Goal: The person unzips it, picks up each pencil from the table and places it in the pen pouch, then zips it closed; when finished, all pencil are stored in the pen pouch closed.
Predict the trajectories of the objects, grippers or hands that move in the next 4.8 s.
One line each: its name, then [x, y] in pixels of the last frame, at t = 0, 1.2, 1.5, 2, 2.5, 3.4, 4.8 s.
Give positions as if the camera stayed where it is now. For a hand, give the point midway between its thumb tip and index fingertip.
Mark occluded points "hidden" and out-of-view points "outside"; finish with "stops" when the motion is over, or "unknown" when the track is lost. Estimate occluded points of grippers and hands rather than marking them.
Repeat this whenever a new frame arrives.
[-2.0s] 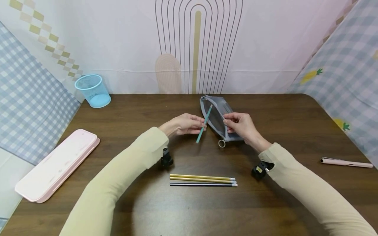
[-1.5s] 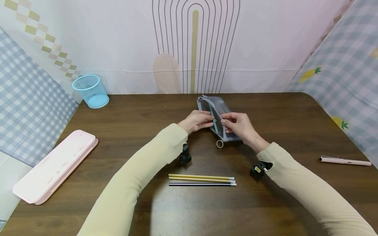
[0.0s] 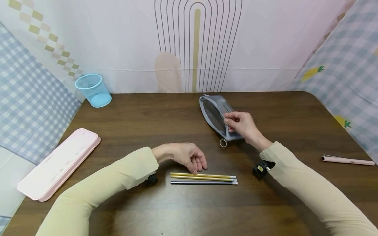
yellow pencil: [203, 175] [202, 160] [194, 137] [211, 120] [219, 117] hidden hidden
left hand: [201, 171] [198, 161] [195, 138] [213, 117] [216, 115] [203, 172] [202, 170]

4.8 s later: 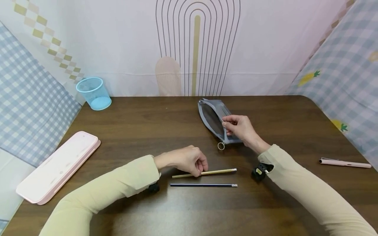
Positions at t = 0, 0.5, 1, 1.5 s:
yellow pencil: [204, 173] [196, 136] [211, 122] hidden
left hand: [202, 173] [198, 136] [213, 119] [214, 121]

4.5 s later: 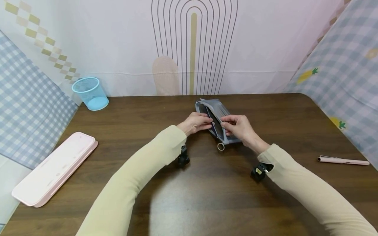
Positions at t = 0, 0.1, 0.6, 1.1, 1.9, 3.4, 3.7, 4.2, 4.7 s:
gray mesh pen pouch: [218, 119] [218, 120] [219, 119] [217, 121] [213, 123] [205, 121] [205, 121] stops
left hand: [213, 118] [213, 118] [214, 119] [189, 104] [186, 119] [177, 120] [191, 116] [233, 142] [232, 136]
right hand: [222, 122] [222, 122] [223, 122] [225, 123] [227, 125] [235, 125] stops

